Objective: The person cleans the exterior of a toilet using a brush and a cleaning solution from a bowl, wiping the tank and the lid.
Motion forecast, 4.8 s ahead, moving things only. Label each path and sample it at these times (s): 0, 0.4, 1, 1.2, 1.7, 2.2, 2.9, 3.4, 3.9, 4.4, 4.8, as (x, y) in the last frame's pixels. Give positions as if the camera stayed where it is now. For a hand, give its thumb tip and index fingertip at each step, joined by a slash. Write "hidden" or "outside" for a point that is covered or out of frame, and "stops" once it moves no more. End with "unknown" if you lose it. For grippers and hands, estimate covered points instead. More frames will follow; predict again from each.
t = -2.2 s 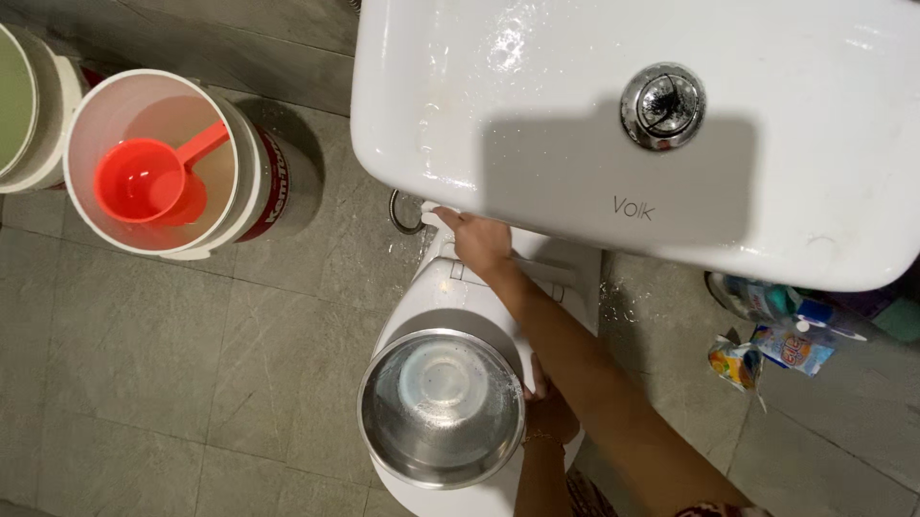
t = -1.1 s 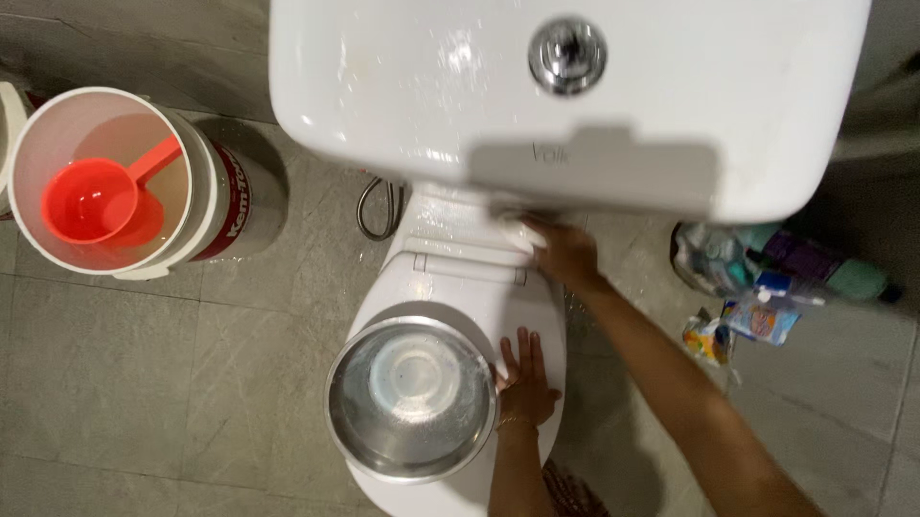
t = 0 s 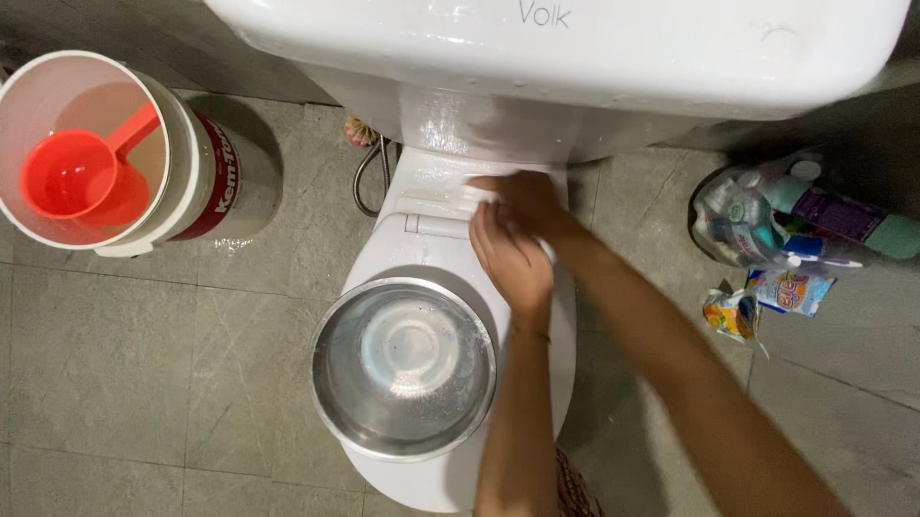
white scrub brush: (489, 192) (479, 187) (469, 178) (452, 174) (423, 174) (496, 181) (479, 178) (558, 198) (483, 183) (400, 173) (525, 196)
left hand: (512, 229)/(493, 204) (516, 225)/(486, 203) (521, 223)/(482, 203) (517, 222)/(477, 208) (516, 237)/(478, 216) (521, 227)/(481, 208) (518, 223)/(480, 204) (520, 225)/(481, 209) stops
right hand: (489, 206)/(476, 180) (476, 200)/(468, 178) (483, 195)/(477, 163) (476, 192)/(470, 162) (449, 188)/(435, 165) (498, 200)/(483, 170) (467, 195)/(466, 169) (550, 207)/(546, 187) (477, 190)/(464, 169) (420, 180)/(416, 167) (527, 207)/(521, 183)

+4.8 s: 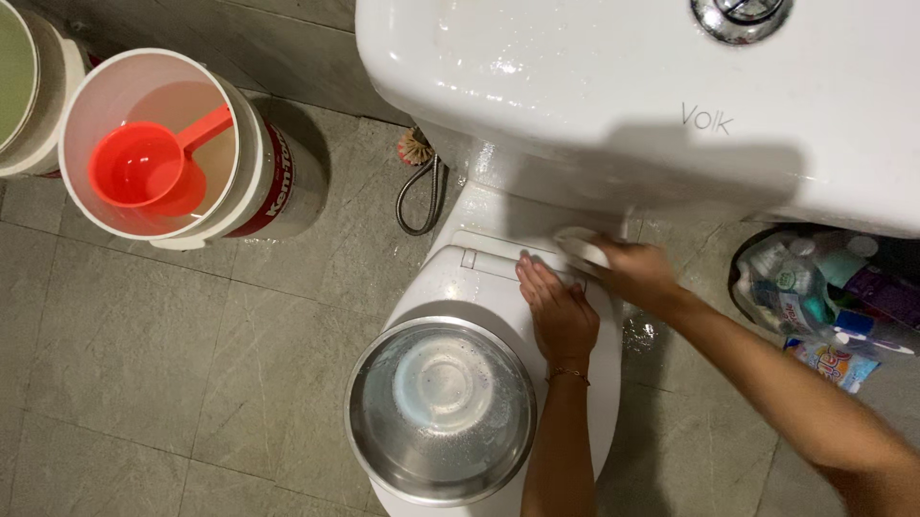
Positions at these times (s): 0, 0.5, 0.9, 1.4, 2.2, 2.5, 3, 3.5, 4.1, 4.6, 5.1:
white scrub brush: (585, 250) (480, 205) (513, 213) (556, 226) (514, 204) (504, 200) (542, 215) (638, 236) (504, 202) (552, 217) (611, 233)
right hand: (586, 261)/(583, 236) (489, 222)/(482, 213) (520, 235)/(511, 219) (557, 250)/(548, 236) (507, 225)/(504, 208) (504, 221)/(495, 201) (544, 235)/(527, 212) (632, 262)/(630, 231) (506, 212)/(495, 200) (555, 247)/(546, 220) (600, 256)/(593, 224)

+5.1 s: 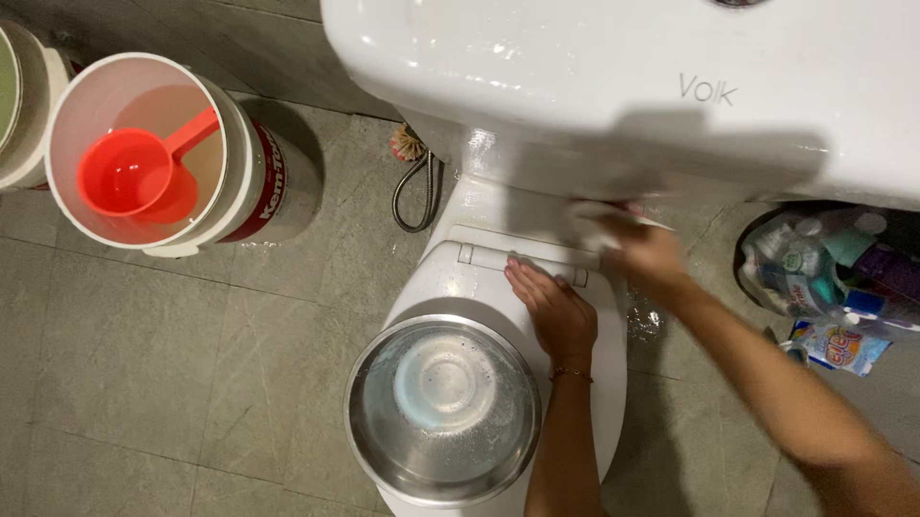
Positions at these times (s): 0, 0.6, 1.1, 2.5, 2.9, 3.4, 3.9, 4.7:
white scrub brush: (604, 223) (466, 202) (524, 222) (553, 238) (541, 235) (447, 210) (578, 243) (510, 223)
right hand: (593, 247)/(586, 214) (472, 220)/(470, 198) (499, 233)/(497, 211) (533, 249)/(535, 223) (531, 247)/(534, 230) (467, 230)/(463, 211) (564, 262)/(566, 225) (500, 235)/(496, 212)

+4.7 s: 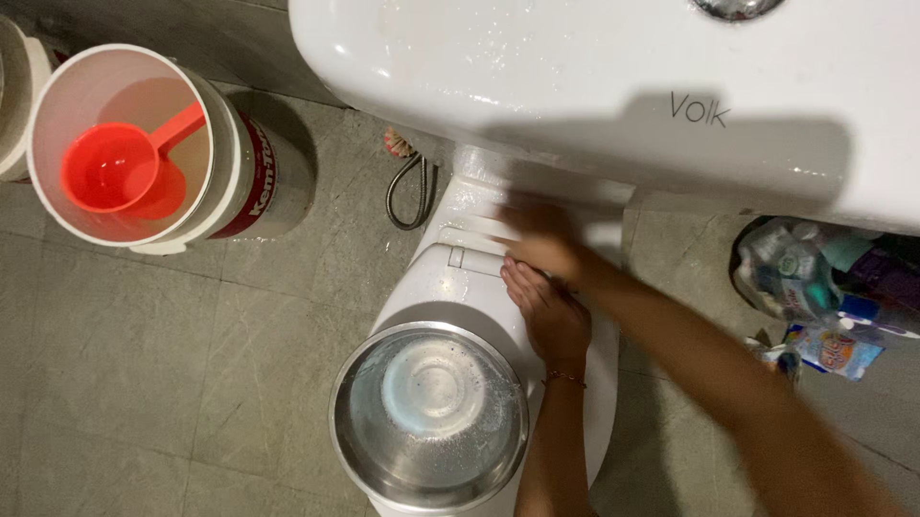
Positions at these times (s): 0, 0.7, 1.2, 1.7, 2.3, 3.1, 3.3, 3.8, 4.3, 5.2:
white scrub brush: (503, 225) (490, 224) (614, 267) (524, 221) (457, 216) (533, 238) (609, 263) (500, 230) (479, 226) (577, 225)
right hand: (492, 238)/(490, 214) (482, 242)/(479, 220) (616, 285)/(612, 260) (525, 249)/(519, 225) (463, 225)/(468, 201) (524, 251)/(526, 217) (597, 275)/(596, 255) (502, 245)/(508, 224) (483, 234)/(481, 217) (576, 245)/(563, 222)

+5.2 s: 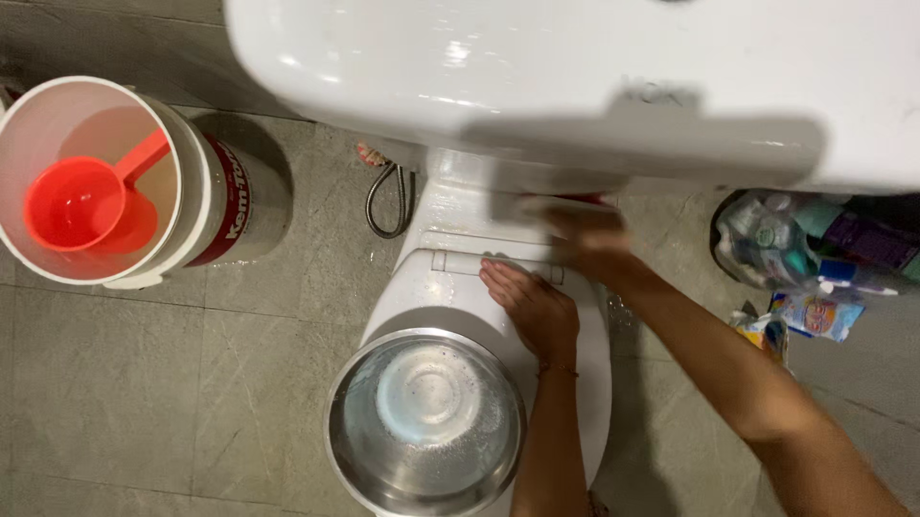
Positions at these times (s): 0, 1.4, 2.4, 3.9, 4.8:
white scrub brush: (555, 213) (602, 272) (574, 250) (604, 313) (579, 266)
right hand: (556, 233)/(541, 211) (597, 279)/(595, 256) (571, 265)/(580, 249) (589, 310)/(595, 299) (581, 274)/(591, 255)

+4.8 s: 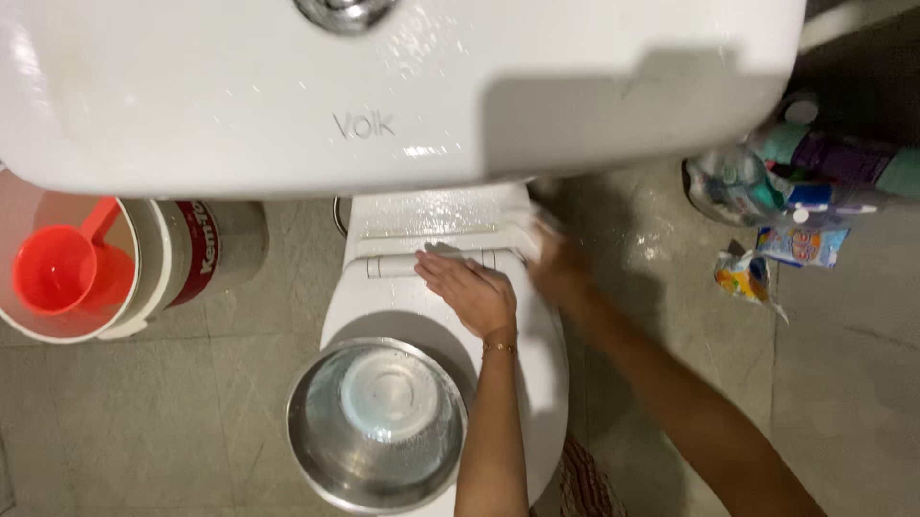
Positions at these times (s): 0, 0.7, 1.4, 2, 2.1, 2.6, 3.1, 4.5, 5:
white scrub brush: (529, 236) (348, 236) (327, 246) (349, 241) (357, 245) (414, 220) (359, 222) (401, 194) (553, 239)
left hand: (470, 263)/(427, 250) (493, 264)/(447, 249) (492, 253)/(447, 242) (489, 262)/(442, 251) (488, 259)/(442, 251) (500, 278)/(470, 258) (527, 290)/(502, 265) unknown
right hand: (531, 244)/(539, 222) (369, 249)/(353, 237) (342, 253)/(326, 240) (364, 251)/(353, 232) (368, 254)/(359, 234) (413, 236)/(406, 208) (371, 235)/(364, 211) (403, 220)/(380, 197) (533, 247)/(538, 217)

